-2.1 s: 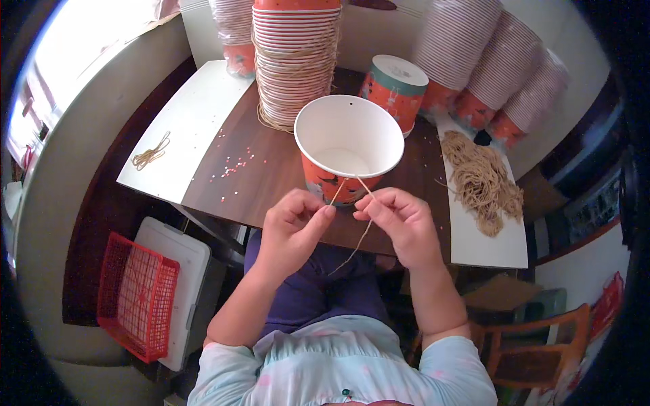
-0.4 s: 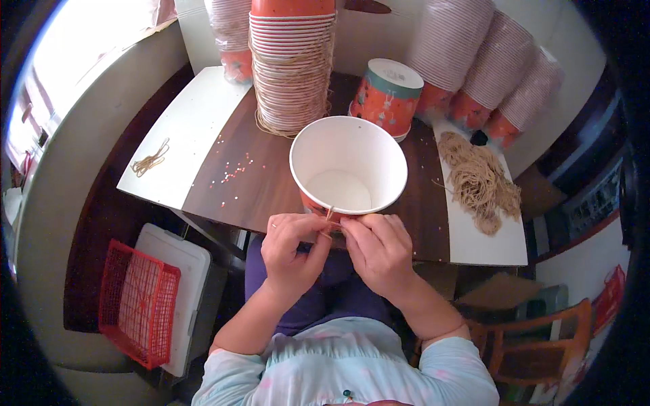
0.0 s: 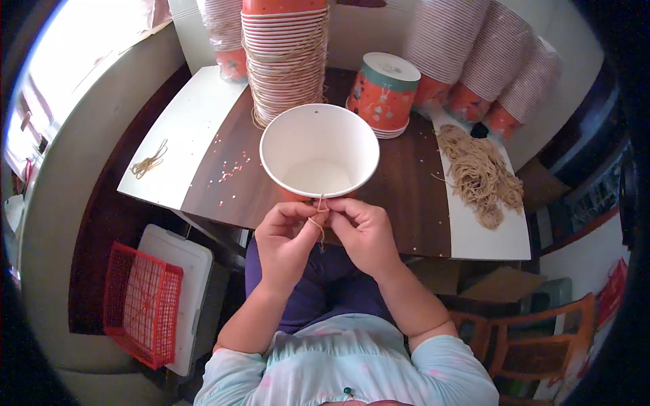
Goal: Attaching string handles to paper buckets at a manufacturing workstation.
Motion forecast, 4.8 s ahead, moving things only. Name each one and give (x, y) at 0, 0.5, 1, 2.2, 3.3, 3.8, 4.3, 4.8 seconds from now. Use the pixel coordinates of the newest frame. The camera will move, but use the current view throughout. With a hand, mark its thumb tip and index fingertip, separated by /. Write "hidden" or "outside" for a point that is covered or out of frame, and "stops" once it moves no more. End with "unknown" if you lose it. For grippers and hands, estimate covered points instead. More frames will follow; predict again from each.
orange paper bucket: (319, 154) (304, 153) (305, 150) (319, 150) (320, 149) (317, 149) (311, 149) (309, 149)
piece of twine: (321, 215) (316, 213) (317, 211) (325, 196) stops
left hand: (317, 213)/(313, 210) (308, 212)/(303, 209) (309, 210)/(303, 206) (314, 208)/(311, 203) (316, 204)/(310, 192) (309, 201)/(308, 193) (313, 201)/(314, 195) (313, 199)/(315, 189)
right hand: (329, 213)/(321, 203) (331, 204)/(318, 202) (331, 200)/(321, 201) (340, 193)/(334, 193) (339, 194)/(330, 194) (350, 189)/(341, 191) (336, 192)/(329, 190) (341, 186)/(333, 187)

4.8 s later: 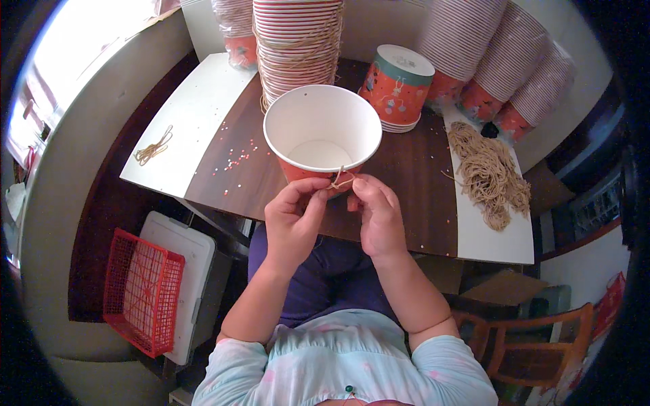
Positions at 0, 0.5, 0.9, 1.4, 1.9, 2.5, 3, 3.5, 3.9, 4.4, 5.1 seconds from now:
piece of twine: (338, 184) (336, 184) (335, 181) (333, 182) (330, 187) (332, 186) (332, 182) (332, 186) (335, 187) (327, 206) (354, 213)
left hand: (323, 191)/(326, 181) (335, 195)/(330, 179) (328, 185)/(328, 184) (322, 185)/(326, 187) (315, 187)/(325, 187) (322, 190)/(325, 190) (327, 190)/(326, 188) (325, 193)/(329, 197) (329, 198)/(332, 200) (318, 227)/(323, 227) (350, 261)/(351, 262)
right hand: (354, 179)/(344, 180) (343, 185)/(337, 187) (345, 182)/(341, 185) (344, 181)/(340, 183) (338, 182)/(336, 183) (340, 183)/(336, 185) (339, 183)/(337, 185) (342, 183)/(338, 187) (343, 176)/(339, 180) (337, 206)/(335, 188) (350, 173)/(349, 165)

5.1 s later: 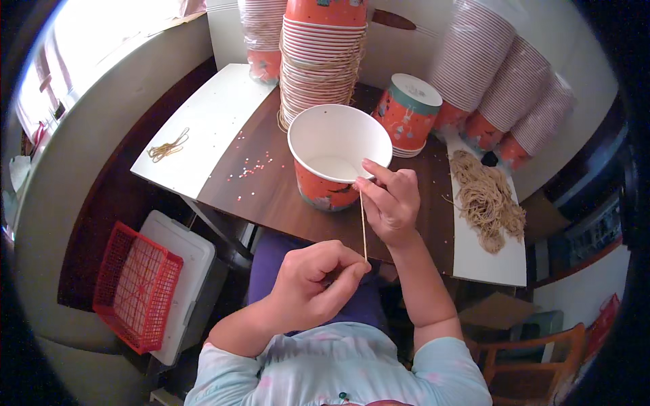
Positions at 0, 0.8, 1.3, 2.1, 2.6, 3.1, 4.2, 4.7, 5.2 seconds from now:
orange paper bucket: (336, 156) (375, 165) (373, 165) (373, 165) (373, 165) (373, 165) (373, 165) (366, 167) (365, 168)
piece of twine: (364, 225) (360, 231) (403, 217) (393, 237) (394, 223) (393, 221) (402, 201) (402, 209) (400, 212)
left hand: (359, 267)/(360, 268) (288, 287)/(292, 288) (324, 255)/(340, 273) (336, 285)/(340, 292) (332, 252)/(342, 267) (336, 259)/(339, 271) (330, 115)/(331, 111) (334, 125)/(338, 128) (333, 125)/(337, 129)
right hand: (360, 190)/(361, 183) (432, 187)/(423, 166) (342, 271)/(342, 260) (337, 310)/(330, 248) (347, 264)/(347, 255) (349, 265)/(351, 258) (366, 135)/(368, 137) (349, 132)/(351, 135) (345, 129)/(348, 133)

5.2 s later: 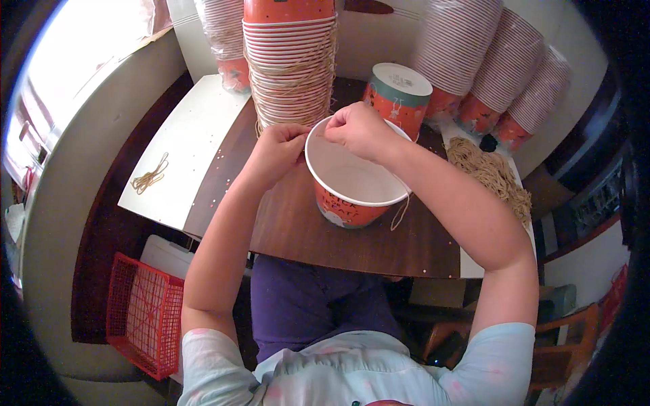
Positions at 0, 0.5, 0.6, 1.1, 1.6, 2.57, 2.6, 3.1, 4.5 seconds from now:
orange paper bucket: (354, 175) (363, 177) (367, 177) (366, 197) (373, 196) (373, 202) (372, 201) (372, 203) (301, 194)
piece of twine: (398, 219) (410, 223) (416, 217) (350, 255) (371, 247) (351, 249) (354, 245) (355, 246) (309, 253)
left hand: (313, 133)/(319, 136) (313, 148)/(318, 148) (315, 156)/(316, 154) (325, 269)/(327, 267) (349, 246)/(355, 238) (346, 263)/(345, 259) (345, 263)/(345, 259) (340, 267)/(339, 261) (321, 264)/(314, 260)
right hand: (327, 135)/(331, 138) (324, 142)/(328, 145) (326, 149)/(330, 154) (385, 259)/(386, 226) (394, 252)/(398, 244) (373, 273)/(369, 260) (370, 270)/(366, 256) (373, 266)/(370, 257) (339, 253)/(325, 249)

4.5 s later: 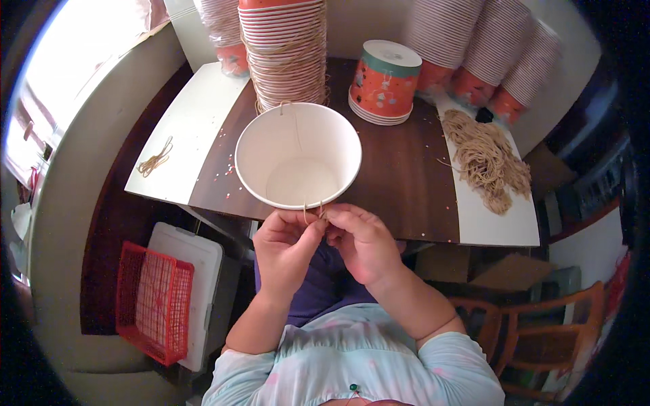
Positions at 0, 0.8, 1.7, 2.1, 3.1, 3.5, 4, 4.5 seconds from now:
piece of twine: (307, 211) (309, 210) (312, 206) (306, 207) (303, 206) (299, 208) (291, 201) (289, 188)
left hand: (318, 222)/(312, 219) (321, 224)/(314, 213) (316, 220)/(311, 215) (310, 226)/(306, 221) (309, 222)/(310, 220) (303, 224)/(303, 222) (299, 232)/(291, 233) (293, 249)/(287, 255)
right hand: (335, 211)/(322, 208) (334, 210)/(323, 209) (332, 210)/(321, 213) (323, 205)/(311, 208) (327, 206)/(333, 203) (325, 209)/(334, 198) (309, 232)/(305, 219) (319, 210)/(316, 201)

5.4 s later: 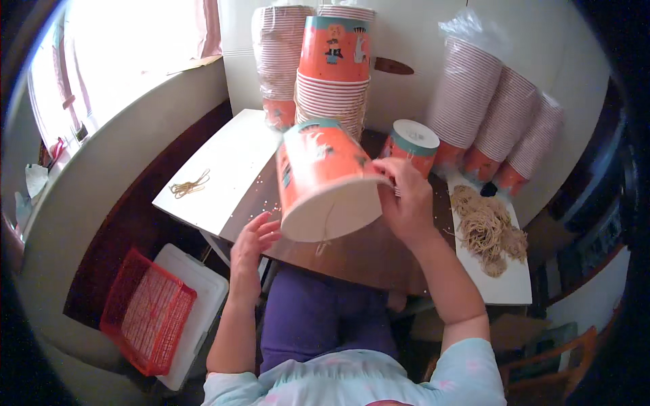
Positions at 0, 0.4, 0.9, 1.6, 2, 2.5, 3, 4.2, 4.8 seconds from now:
orange paper bucket: (327, 181) (318, 94) outside (338, 52) (338, 52) (338, 52) (338, 52) (338, 52) hidden
piece of twine: (326, 231) (337, 176) (342, 77) hidden hidden hidden hidden hidden hidden
orange paper bucket: (410, 148) (410, 148) (410, 148) (407, 150) (397, 154) (424, 140) (436, 183) (383, 221) (383, 221)
short stack of orange paper buckets: (400, 190) (400, 190) (400, 190) (400, 190) (382, 188) (400, 181) (406, 152) stops
left hand: (254, 230)/(270, 215) (301, 153)/(250, 91) (333, 20)/outside (325, 143)/(311, 115) (376, 186)/(371, 184) (382, 183)/(382, 184) (369, 159)/(372, 167) (329, 228)/(331, 219) (382, 299)/(385, 300)
right hand: (382, 180)/(377, 165) (375, 119)/(376, 73) (349, 8)/outside (410, 144)/(418, 132) (416, 147)/(422, 143) (445, 122)/(450, 119) (477, 215)/(470, 206) (444, 241)/(446, 240) (389, 300)/(395, 295)

